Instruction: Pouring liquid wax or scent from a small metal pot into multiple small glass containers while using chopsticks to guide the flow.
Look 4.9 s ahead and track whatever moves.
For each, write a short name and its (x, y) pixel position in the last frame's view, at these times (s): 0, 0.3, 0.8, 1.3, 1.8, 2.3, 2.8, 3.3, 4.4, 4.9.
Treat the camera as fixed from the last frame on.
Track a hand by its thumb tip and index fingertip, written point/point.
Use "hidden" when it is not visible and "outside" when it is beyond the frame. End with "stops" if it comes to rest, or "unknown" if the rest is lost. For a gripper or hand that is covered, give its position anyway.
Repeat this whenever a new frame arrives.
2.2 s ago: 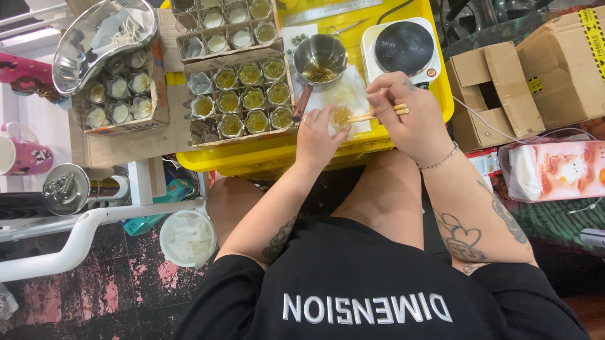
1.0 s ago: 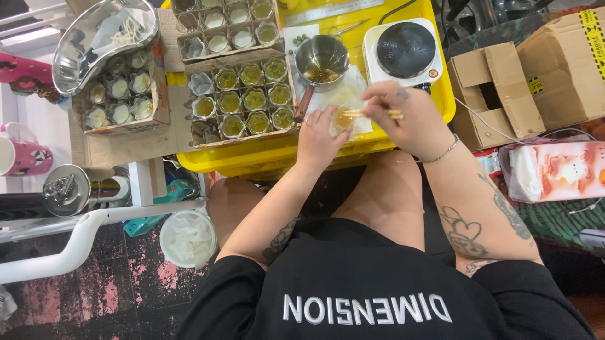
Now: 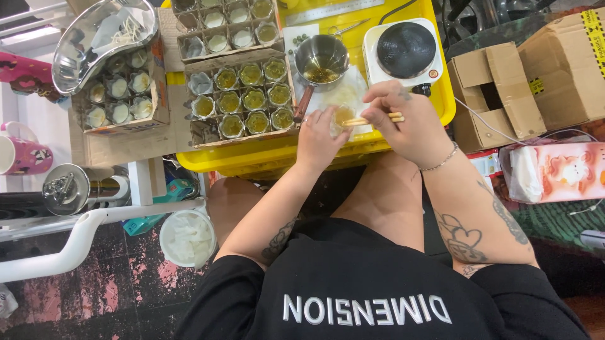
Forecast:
wooden chopsticks: (373, 120) (375, 119) (368, 122) (372, 116) (376, 124) (395, 120) (432, 127) (441, 96) (420, 111) (415, 113)
small faceted glass cup: (342, 118) (342, 118) (342, 120) (341, 120) (341, 121) (341, 117) (339, 135) (188, 185) (176, 162) (182, 162)
left hand: (349, 131)/(335, 106) (349, 131)/(336, 105) (350, 131)/(336, 107) (349, 130)/(335, 106) (349, 132)/(335, 106) (351, 126)/(335, 102) (352, 137)/(334, 112) (249, 153)/(222, 137) (218, 147)/(193, 138) (222, 147)/(194, 137)
right hand: (365, 113)/(368, 103) (366, 110)/(372, 98) (358, 119)/(360, 106) (365, 113)/(369, 100) (371, 114)/(376, 103) (405, 112)/(409, 105) (497, 121)/(482, 102) (519, 93)/(497, 82) (476, 95)/(464, 94) (474, 94)/(456, 96)

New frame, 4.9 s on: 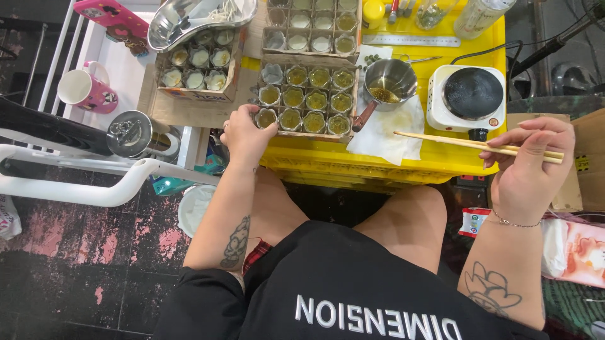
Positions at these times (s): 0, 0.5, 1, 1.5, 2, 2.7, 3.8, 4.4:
wooden chopsticks: (477, 144) (481, 146) (479, 153) (478, 154) (486, 149) (471, 154) (451, 147) (474, 123)
small steel pot with brown handle: (389, 82) (389, 82) (389, 82) (389, 82) (389, 82) (389, 82) (385, 81) (391, 70)
small faceted glass cup: (266, 119) (291, 107) stops
small faceted glass cup: (272, 75) (272, 75) (281, 75) (281, 74) (340, 74) hidden (406, 129) (406, 129)
left hand: (275, 127)/(254, 110) (275, 86)/(259, 73) (287, 86)/(264, 69) (287, 85)/(264, 66) (342, 93)/(316, 64) (376, 143)/(374, 124) (374, 108)/(357, 116) (362, 117)/(350, 119)
right hand: (545, 140)/(523, 139) (548, 140)/(527, 141) (548, 143)/(521, 146) (544, 145)/(521, 144) (554, 148)/(531, 147) (537, 151)/(520, 147) (476, 145)/(475, 137) (523, 138)/(503, 127)

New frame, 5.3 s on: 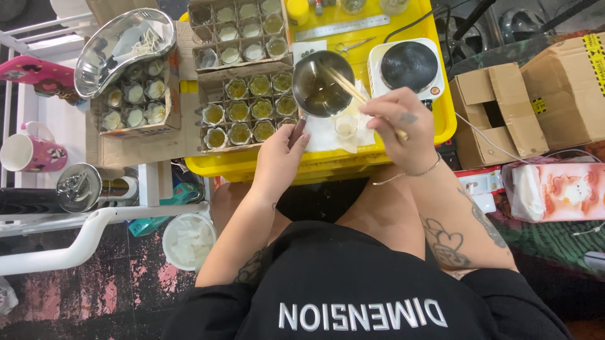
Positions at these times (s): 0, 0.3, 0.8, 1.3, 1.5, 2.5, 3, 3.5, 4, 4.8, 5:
wooden chopsticks: (366, 102) (371, 98) (369, 109) (366, 111) (349, 123) (372, 116) (369, 117) (352, 128) (351, 131) (383, 112) (386, 112)
small steel pot with brown handle: (323, 84) (324, 90) (322, 96) (323, 93) (321, 92) (319, 100) (316, 98) (315, 96) (318, 95) (326, 97) (330, 97)
left hand: (307, 136)/(303, 137) (308, 138)/(304, 141) (301, 142)/(296, 148) (304, 141)/(298, 145) (303, 142)/(295, 147) (303, 144)/(293, 148) (302, 142)/(292, 143) (303, 141)/(294, 144) (304, 139)/(296, 141) (308, 142)/(300, 140) (307, 141)/(301, 132)
right hand: (368, 117)/(366, 107) (376, 99)/(375, 92) (370, 109)/(365, 100) (367, 116)/(360, 108) (356, 132)/(349, 122) (375, 113)/(375, 110) (375, 115)/(375, 113) (357, 129)/(356, 125) (356, 133)/(353, 121) (401, 110)/(396, 96) (403, 111)/(398, 95)

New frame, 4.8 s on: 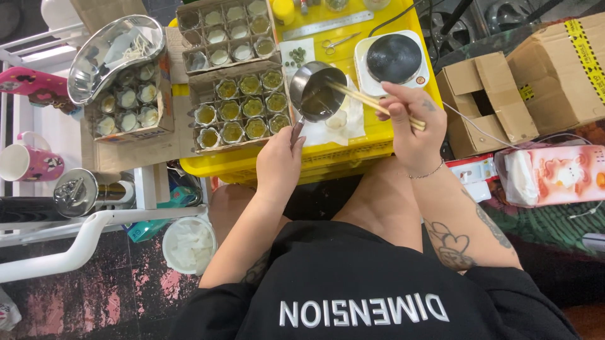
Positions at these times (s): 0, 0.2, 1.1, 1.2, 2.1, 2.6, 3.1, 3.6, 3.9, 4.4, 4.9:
wooden chopsticks: (375, 104) (379, 104) (399, 121) (399, 123) (389, 132) (389, 129) (383, 134) (379, 130) (379, 132) (385, 132) (384, 131)
small steel pot with brown handle: (318, 91) (321, 91) (338, 92) (341, 92) (338, 94) (333, 95) (332, 93) (334, 93) (335, 93) (339, 92) (317, 77)
left hand: (303, 139)/(295, 137) (303, 138)/(296, 129) (305, 139)/(301, 128) (303, 138)/(300, 125) (303, 138)/(300, 125) (302, 139)/(298, 127) (302, 139)/(298, 126) (302, 138)/(298, 127) (302, 138)/(299, 125) (304, 137)/(301, 125) (300, 123)/(293, 114)
right hand: (393, 101)/(388, 87) (395, 101)/(390, 86) (408, 118)/(401, 104) (408, 122)/(401, 108) (406, 135)/(400, 124) (411, 127)/(409, 118) (403, 130)/(405, 122) (397, 126)/(397, 118) (396, 126)/(397, 122) (399, 120)/(395, 119) (403, 123)/(400, 120)

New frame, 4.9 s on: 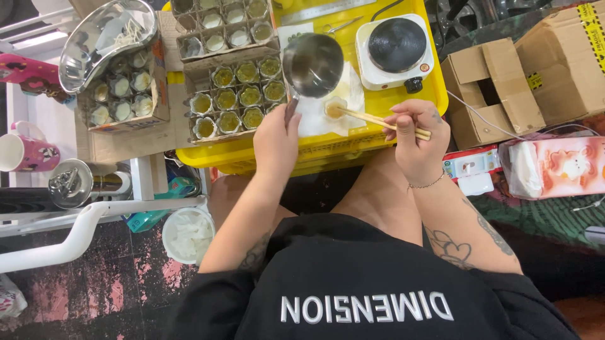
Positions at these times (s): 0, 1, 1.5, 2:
wooden chopsticks: (383, 122) (369, 112) (359, 101) (358, 100)
small steel pot with brown handle: (313, 66) (307, 54) stops
left hand: (296, 114)/(289, 105) (302, 95)/(269, 75) (308, 101)/(267, 67) (346, 136)/(323, 108)
right hand: (402, 114)/(400, 110) (382, 98)/(374, 104) (345, 85)/(352, 86) (347, 87)/(353, 87)

